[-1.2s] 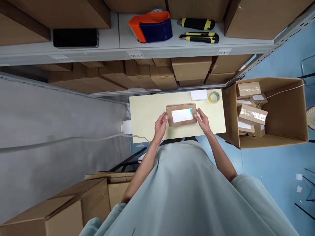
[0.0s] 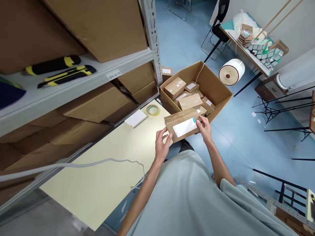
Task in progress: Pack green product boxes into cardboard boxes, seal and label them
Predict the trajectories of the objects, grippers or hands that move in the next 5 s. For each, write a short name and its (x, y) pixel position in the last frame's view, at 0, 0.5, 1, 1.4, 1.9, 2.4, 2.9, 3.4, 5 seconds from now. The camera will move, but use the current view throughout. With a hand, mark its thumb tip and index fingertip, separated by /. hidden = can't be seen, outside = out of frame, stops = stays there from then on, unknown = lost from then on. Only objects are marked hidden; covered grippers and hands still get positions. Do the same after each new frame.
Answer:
small brown cardboard parcel with white labels: (183, 125) (193, 92) (190, 102) stops
left hand: (171, 134)/(168, 128) (195, 92)/(190, 90) (191, 99)/(190, 99) (173, 121)/(171, 121) outside outside outside outside (220, 204)/(220, 204)
right hand: (197, 120)/(197, 115) (211, 80)/(208, 77) (206, 79)/(201, 80) (185, 97)/(180, 99) (126, 226)/(123, 217) outside outside outside (213, 208)/(212, 206)

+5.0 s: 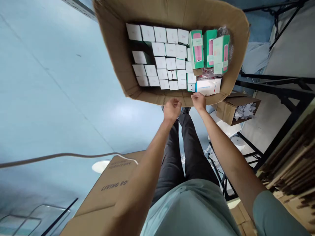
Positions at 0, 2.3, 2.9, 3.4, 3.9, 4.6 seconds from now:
green product box with pink picture: (191, 86) (197, 94) (265, 179) outside outside outside
left hand: (180, 102)/(180, 101) (180, 95)/(183, 97) (270, 143)/(227, 119) unknown
right hand: (192, 95)/(191, 94) (195, 100)/(202, 100) outside/(280, 200) outside outside outside

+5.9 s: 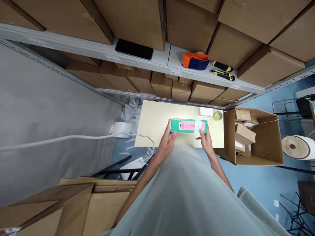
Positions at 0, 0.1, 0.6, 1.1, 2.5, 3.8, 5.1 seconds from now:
green product box with pink picture: (189, 126) (190, 125) (186, 128) (187, 129) (189, 133) stops
left hand: (176, 132)/(172, 119) (177, 130)/(173, 119) (175, 123)/(174, 124) unknown
right hand: (201, 129)/(205, 119) (202, 128)/(206, 118) (199, 136)/(198, 122) (187, 133)/(186, 123) (190, 138)/(190, 128) stops

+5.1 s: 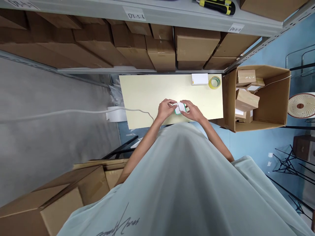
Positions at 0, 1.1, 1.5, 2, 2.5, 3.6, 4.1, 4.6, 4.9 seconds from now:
right hand: (182, 113)/(179, 102) (182, 107)/(176, 102) (177, 107)/(175, 108) (181, 105)/(180, 100) (180, 107)/(181, 103) (180, 105)/(180, 102) (178, 105)/(180, 102) (178, 103)/(176, 100) (181, 112)/(178, 103)

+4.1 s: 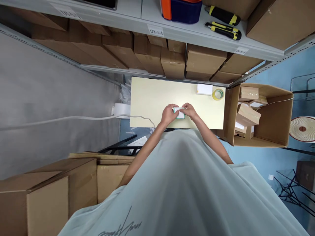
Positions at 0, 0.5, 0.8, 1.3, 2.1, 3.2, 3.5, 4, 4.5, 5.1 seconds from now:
green product box with pink picture: (179, 113) (179, 112) (180, 113) (179, 114) (177, 116) (185, 108) (185, 109) (179, 106) (171, 110) (167, 114)
left hand: (178, 111)/(179, 108) (176, 110)/(178, 106) (177, 114)/(180, 109) (178, 117)/(180, 109) (176, 118)/(179, 109) (176, 105)/(172, 103) (178, 111)/(174, 110) (171, 115)/(172, 112) (166, 119)/(169, 112) (168, 127)/(167, 114)
right hand: (180, 111)/(183, 108) (180, 109)/(179, 106) (182, 117)/(180, 109) (182, 117)/(179, 110) (178, 119)/(178, 111) (195, 110)/(192, 106) (197, 105)/(195, 102) (192, 97)/(188, 93) (176, 98)/(180, 95) (168, 109)/(173, 103)

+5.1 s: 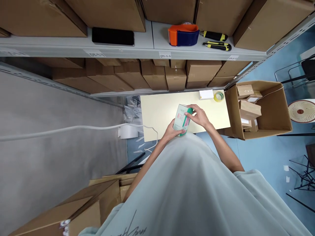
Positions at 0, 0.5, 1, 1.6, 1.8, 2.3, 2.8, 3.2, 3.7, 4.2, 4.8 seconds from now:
green product box with pink picture: (183, 119) (186, 120) (191, 110) (194, 113) (193, 113) (189, 115) (190, 114) (188, 113) (187, 115) (183, 113) (180, 115)
left hand: (186, 131)/(180, 120) (187, 128)/(185, 119) (190, 116)/(193, 114) (196, 121)/(190, 115) (194, 125)/(188, 114) (190, 128)/(187, 116) (190, 129)/(184, 113) (189, 126)/(183, 112) (191, 127)/(183, 114) (181, 122)/(179, 114) (181, 125)/(182, 119)
right hand: (185, 113)/(186, 108) (187, 109)/(187, 107) (196, 96)/(193, 97) (192, 106)/(193, 97) (192, 105)/(191, 96) (190, 105)/(189, 95) (190, 101)/(192, 99) (189, 101)/(192, 100) (189, 102)/(189, 102) (187, 104)/(186, 98) (185, 106)/(183, 100)

